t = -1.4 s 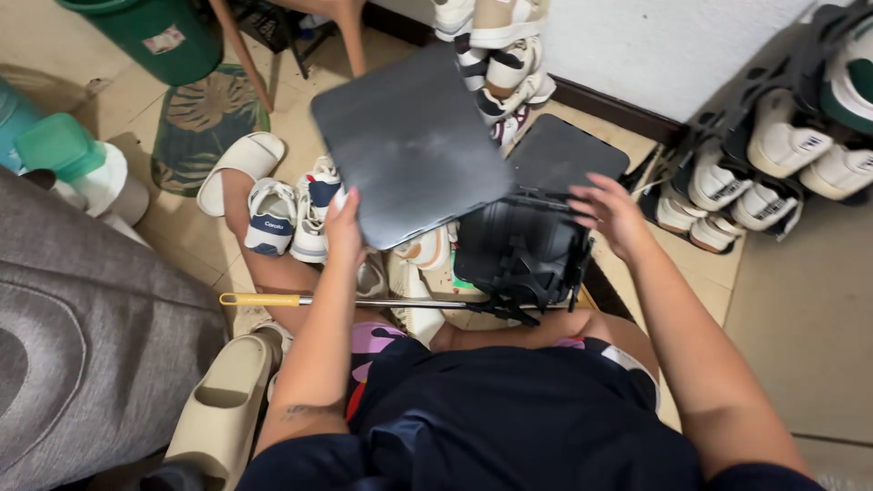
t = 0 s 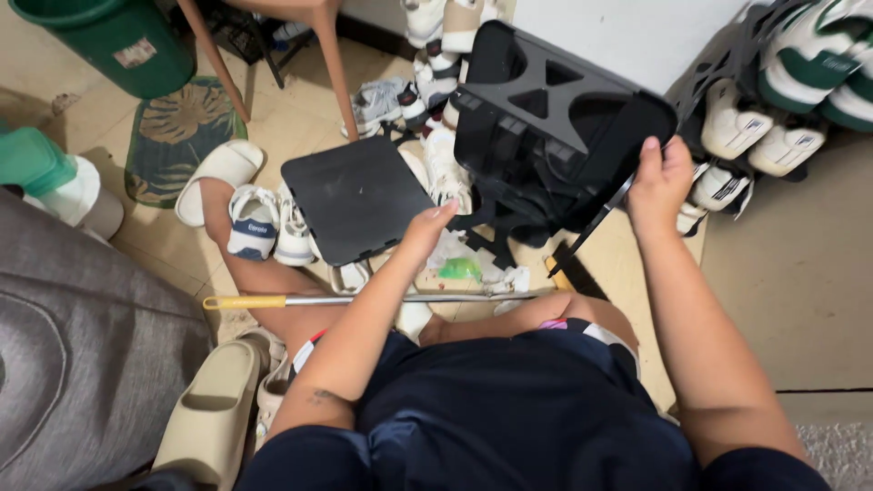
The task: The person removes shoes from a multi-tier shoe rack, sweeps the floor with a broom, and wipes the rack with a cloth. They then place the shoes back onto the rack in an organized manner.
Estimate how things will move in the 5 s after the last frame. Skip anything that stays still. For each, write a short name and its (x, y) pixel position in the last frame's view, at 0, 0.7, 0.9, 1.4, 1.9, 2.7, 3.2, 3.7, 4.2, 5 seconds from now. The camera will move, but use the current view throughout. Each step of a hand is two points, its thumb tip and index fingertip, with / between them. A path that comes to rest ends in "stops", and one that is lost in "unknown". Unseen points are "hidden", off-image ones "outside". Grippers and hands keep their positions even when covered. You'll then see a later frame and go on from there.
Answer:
black square plastic shelf panel: (562, 130) (534, 181) (534, 179) (526, 159) (541, 144) (509, 194) (522, 186) (479, 213) (492, 125) (304, 149)
black plastic rack side bracket: (525, 184) (541, 216) (511, 218) (345, 220) (338, 198) (338, 198) (338, 198) (338, 198) (338, 198) hidden
white wiping cloth: hidden (495, 232) (463, 214) (319, 239) (440, 136) (509, 156) (561, 171) (561, 168) hidden hidden
left hand: (460, 212)/(446, 206) (518, 221)/(493, 202) (478, 192)/(467, 189) (311, 211)/(292, 209) (421, 149)/(429, 127) (421, 157)/(434, 155) (543, 205)/(567, 191) (532, 184)/(544, 171) (389, 135)/(408, 139) (304, 205)/(297, 201)
right hand: (653, 139)/(640, 136) (610, 180)/(602, 194) (603, 179)/(594, 190) (598, 169)/(591, 168) (624, 176)/(620, 157) (613, 247)/(581, 241) (585, 256)/(568, 227) (557, 274)/(535, 249) (600, 176)/(568, 153) (503, 189)/(477, 202)

